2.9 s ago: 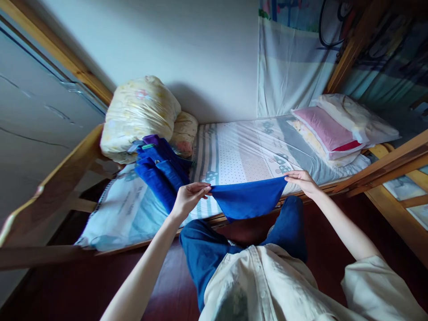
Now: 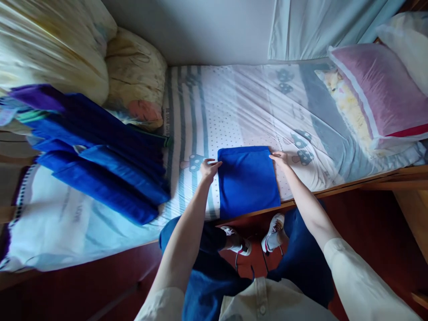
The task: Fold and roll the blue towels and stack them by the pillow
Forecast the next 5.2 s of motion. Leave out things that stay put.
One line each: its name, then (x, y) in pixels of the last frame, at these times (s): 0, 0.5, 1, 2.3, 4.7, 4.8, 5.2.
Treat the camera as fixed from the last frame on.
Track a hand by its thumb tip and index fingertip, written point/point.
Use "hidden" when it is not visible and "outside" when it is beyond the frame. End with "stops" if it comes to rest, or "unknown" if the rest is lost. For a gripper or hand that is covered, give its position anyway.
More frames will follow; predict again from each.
blue towel: (248, 180) (247, 180) (247, 178) (243, 171) (249, 180) stops
left hand: (221, 162)/(214, 160) (218, 154)/(213, 151) (221, 152)/(220, 148) (235, 180)/(229, 168) unknown
right hand: (267, 155)/(271, 154) (266, 148)/(267, 148) (264, 146)/(264, 145) (254, 172)/(255, 159) (279, 198)/(278, 198) (279, 196)/(278, 197) (277, 195)/(277, 191)

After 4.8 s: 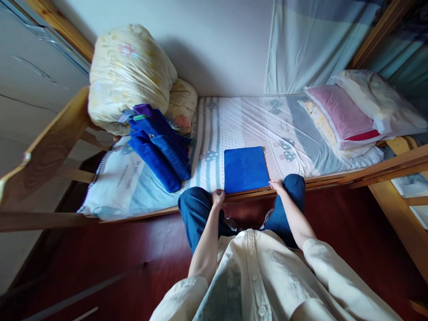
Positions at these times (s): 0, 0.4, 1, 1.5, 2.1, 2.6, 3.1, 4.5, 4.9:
left hand: (224, 191)/(224, 190) (227, 188)/(227, 185) (225, 181)/(225, 180) (224, 184)/(224, 185) (224, 185)/(224, 188) (225, 184)/(224, 185) (235, 190)/(234, 182) (225, 188)/(227, 183) (225, 181)/(225, 181)
right hand: (268, 182)/(268, 183) (266, 180)/(266, 178) (266, 174)/(266, 173) (267, 177)/(267, 177) (267, 178)/(267, 179) (268, 177)/(267, 178) (262, 182)/(259, 178) (266, 180)/(263, 177) (265, 174)/(265, 175)

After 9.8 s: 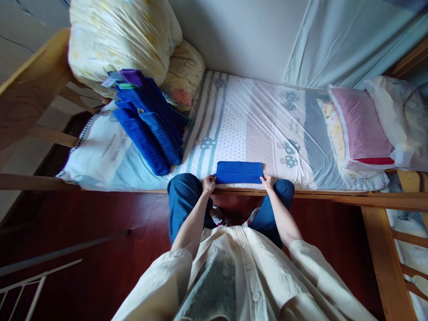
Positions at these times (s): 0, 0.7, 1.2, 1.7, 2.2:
left hand: (215, 175)/(215, 175) (223, 184)/(229, 174) (221, 181)/(227, 172) (218, 187)/(227, 179) (218, 179)/(219, 173)
right hand: (259, 173)/(262, 175) (257, 183)/(254, 174) (258, 180)/(253, 173) (261, 186)/(255, 182) (260, 179)/(259, 174)

